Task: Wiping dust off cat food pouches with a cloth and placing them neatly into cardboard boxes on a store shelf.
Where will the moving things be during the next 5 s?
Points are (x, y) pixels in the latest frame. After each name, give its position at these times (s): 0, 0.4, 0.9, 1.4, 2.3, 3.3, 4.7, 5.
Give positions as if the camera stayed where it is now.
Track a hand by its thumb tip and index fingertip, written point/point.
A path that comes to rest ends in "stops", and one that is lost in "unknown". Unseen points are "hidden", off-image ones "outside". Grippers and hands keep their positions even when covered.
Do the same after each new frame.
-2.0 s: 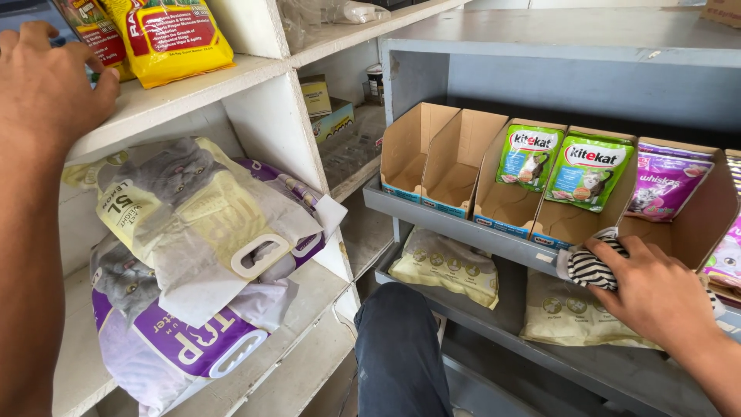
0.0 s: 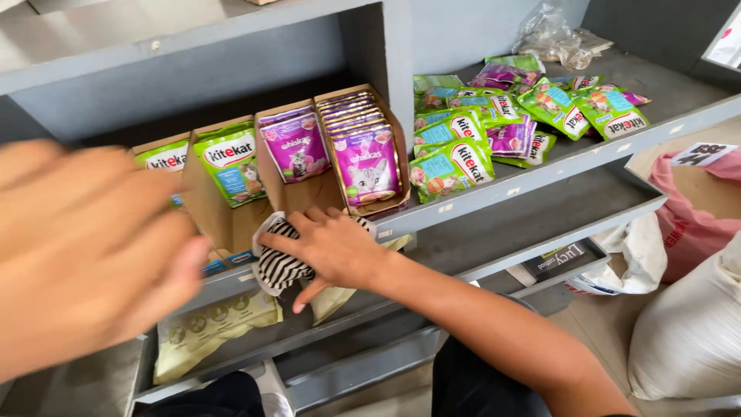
black-and-white striped cloth: (285, 259) (300, 244) (383, 225) (290, 210) (288, 206) (373, 169) (319, 189) (323, 182)
green Kitekat Junior pouch: (452, 170) (452, 170) (452, 170) (463, 154) (456, 133) (31, 150) (132, 143) (141, 140)
left hand: (145, 219)/(95, 223) (434, 133)/(413, 131) (470, 140)/(471, 140) (476, 150)/(480, 147) (491, 130)/(502, 110) (244, 114)/(254, 109) (265, 155)/(319, 142) (264, 158)/(315, 135)
right hand: (302, 311)/(263, 237) (318, 260)/(282, 219) (334, 256)/(324, 224) (400, 270)/(396, 248) (334, 242)/(335, 225) (369, 164)/(365, 168) (309, 226)/(289, 168) (313, 221)/(292, 160)

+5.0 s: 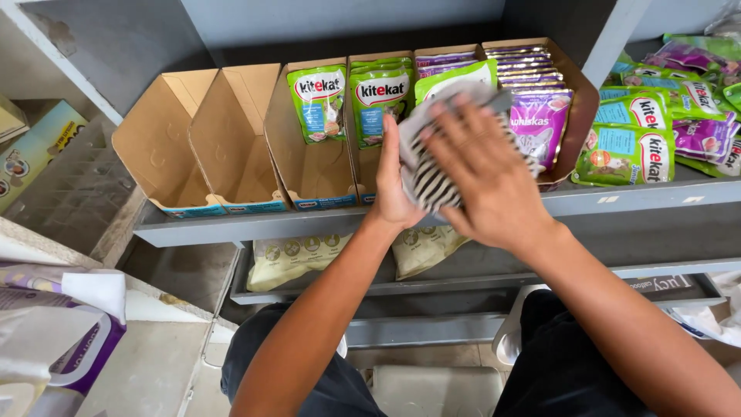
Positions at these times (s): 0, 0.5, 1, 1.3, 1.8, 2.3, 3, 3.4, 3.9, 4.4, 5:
black-and-white striped cloth: (454, 160) (467, 134) (456, 144) (460, 138) (450, 160) (455, 141) (447, 166) (450, 145) (440, 163) (451, 142) (453, 144)
green Kitekat Junior pouch: (456, 104) (445, 149) (441, 165) (439, 175) (459, 104) (433, 118) (455, 103) (438, 110) (455, 102) (429, 109) (433, 104)
left hand: (388, 123)/(454, 103) (397, 121)/(465, 105) (396, 127)/(456, 99) (390, 127)/(451, 108) (393, 128)/(446, 113) (382, 128)/(452, 107) (382, 126)/(450, 117) (390, 127)/(448, 115) (389, 125)/(446, 116) (385, 122)/(436, 103) (392, 114)/(436, 97)
right hand: (430, 201)/(424, 130) (458, 176)/(462, 94) (451, 187)/(439, 111) (459, 184)/(444, 108) (448, 207)/(414, 143) (459, 181)/(451, 105) (446, 212)/(418, 147) (456, 188)/(439, 112) (443, 209)/(413, 144) (461, 185)/(450, 112) (459, 187)/(443, 115)

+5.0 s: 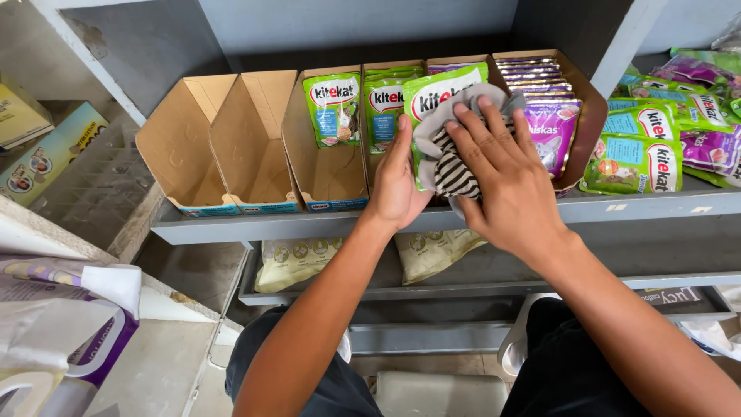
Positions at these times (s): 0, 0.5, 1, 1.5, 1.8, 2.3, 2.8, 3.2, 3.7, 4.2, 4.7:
black-and-white striped cloth: (461, 151) (450, 173) (447, 163) (456, 157) (444, 167) (445, 169) (452, 158) (442, 168) (442, 165) (433, 176) (442, 167)
green Kitekat Junior pouch: (442, 111) (448, 109) (453, 107) (445, 111) (455, 104) (459, 104) (427, 110) (429, 108) (433, 104) (432, 104) (425, 112)
left hand: (402, 120)/(444, 105) (385, 123)/(449, 122) (385, 128)/(455, 121) (379, 129)/(452, 110) (384, 128)/(446, 113) (390, 129)/(459, 112) (352, 119)/(429, 102) (356, 120)/(430, 102) (364, 120)/(432, 103) (363, 125)/(429, 120) (356, 119)/(425, 100)
right hand: (465, 192)/(452, 122) (460, 209)/(436, 144) (464, 203)/(444, 130) (466, 193)/(450, 117) (458, 204)/(431, 131) (457, 213)/(430, 140) (460, 196)/(445, 124) (450, 211)/(437, 137) (455, 202)/(432, 133) (446, 217)/(423, 148) (455, 208)/(432, 135)

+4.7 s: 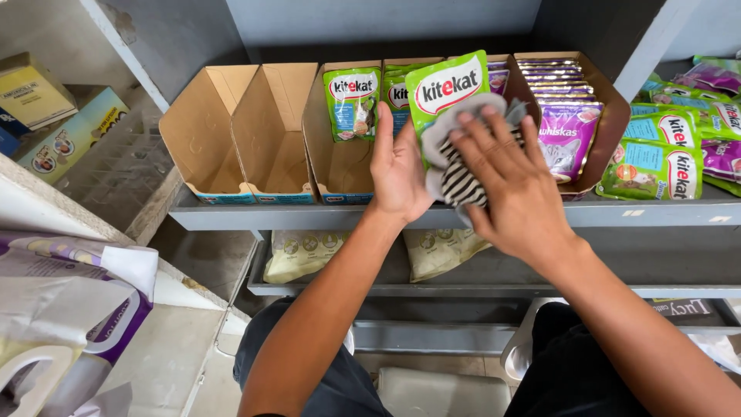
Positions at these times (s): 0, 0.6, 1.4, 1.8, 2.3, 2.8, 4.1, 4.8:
black-and-white striped cloth: (463, 162) (456, 168) (451, 183) (444, 174) (450, 176) (459, 161) (461, 157) (471, 158)
green Kitekat Junior pouch: (449, 105) (450, 102) (443, 101) (427, 96) (421, 96) (421, 99) (425, 96) (455, 101)
left hand: (378, 110)/(450, 93) (379, 112)/(447, 95) (380, 110)/(443, 98) (395, 107)/(425, 92) (385, 105)/(419, 86) (388, 105)/(419, 84) (392, 103)/(429, 83) (389, 107)/(455, 82)
right hand: (473, 205)/(456, 129) (467, 208)/(450, 137) (453, 231)/(424, 167) (463, 220)/(429, 160) (464, 221)/(443, 151) (464, 202)/(459, 132) (470, 200)/(460, 130) (463, 193)/(463, 132)

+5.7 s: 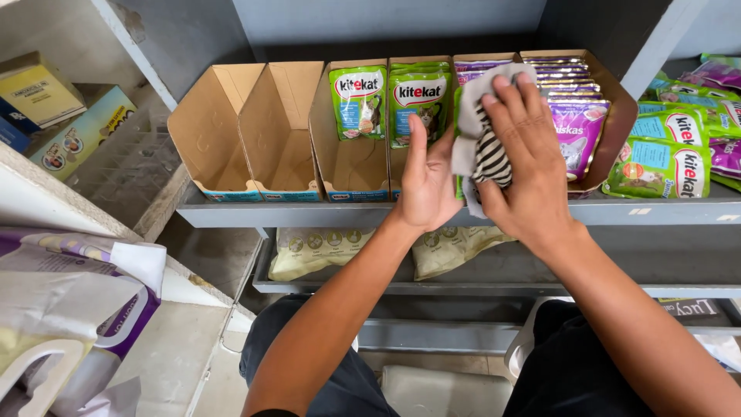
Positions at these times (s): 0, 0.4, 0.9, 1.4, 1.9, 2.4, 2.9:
black-and-white striped cloth: (489, 141) (495, 153) (563, 136) (473, 149) (465, 160) (494, 146) (463, 170)
green Kitekat Junior pouch: (460, 145) (475, 112) (494, 129) (475, 99) (492, 97) (465, 128) (480, 105)
left hand: (411, 121)/(493, 107) (433, 132)/(503, 105) (464, 129)/(497, 134) (404, 122)/(471, 116) (417, 130)/(468, 106) (407, 132)/(486, 104) (402, 134)/(474, 114)
right hand: (485, 177)/(485, 99) (445, 188)/(499, 84) (526, 134)/(551, 85) (469, 187)/(463, 115) (471, 210)/(454, 130) (489, 180)/(493, 100) (467, 208)/(445, 143)

